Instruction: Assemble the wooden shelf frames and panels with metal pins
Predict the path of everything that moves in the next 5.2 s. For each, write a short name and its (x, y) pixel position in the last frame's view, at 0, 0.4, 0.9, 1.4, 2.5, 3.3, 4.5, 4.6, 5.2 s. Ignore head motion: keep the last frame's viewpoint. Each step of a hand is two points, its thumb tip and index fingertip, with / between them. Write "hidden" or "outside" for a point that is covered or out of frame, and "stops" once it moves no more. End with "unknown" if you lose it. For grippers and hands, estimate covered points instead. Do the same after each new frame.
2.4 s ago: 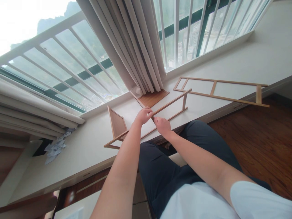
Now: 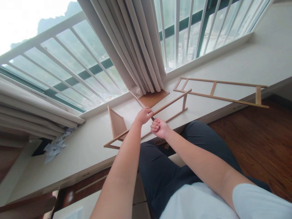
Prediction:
right hand: (154, 119)/(160, 123) (155, 119)/(157, 126) (154, 118)/(155, 124) (154, 119)/(156, 124) (154, 117)/(154, 123) (153, 116)/(157, 121) stops

